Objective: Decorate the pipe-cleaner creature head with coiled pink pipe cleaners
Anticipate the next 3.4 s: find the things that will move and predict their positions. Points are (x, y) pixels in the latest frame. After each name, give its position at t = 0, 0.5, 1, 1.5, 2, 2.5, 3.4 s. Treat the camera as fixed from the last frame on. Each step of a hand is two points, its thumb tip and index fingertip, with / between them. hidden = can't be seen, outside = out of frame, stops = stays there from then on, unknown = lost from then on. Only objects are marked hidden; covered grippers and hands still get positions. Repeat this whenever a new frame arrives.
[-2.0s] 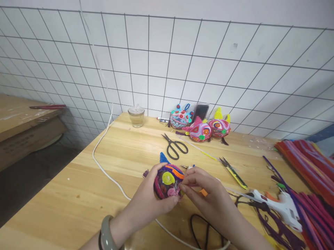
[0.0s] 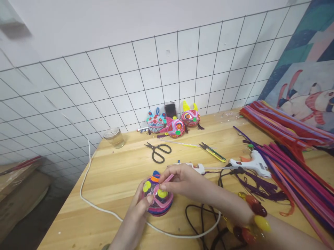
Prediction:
pink pipe cleaner: (156, 192) (158, 194) (161, 198) stops
left hand: (153, 192)/(155, 178) (155, 195)/(155, 179) (156, 198)/(158, 179) (158, 197)/(157, 180) (158, 197)/(157, 181) stops
right hand: (159, 187)/(159, 188) (162, 189)/(161, 192) (164, 192)/(164, 195) (164, 195)/(163, 198) stops

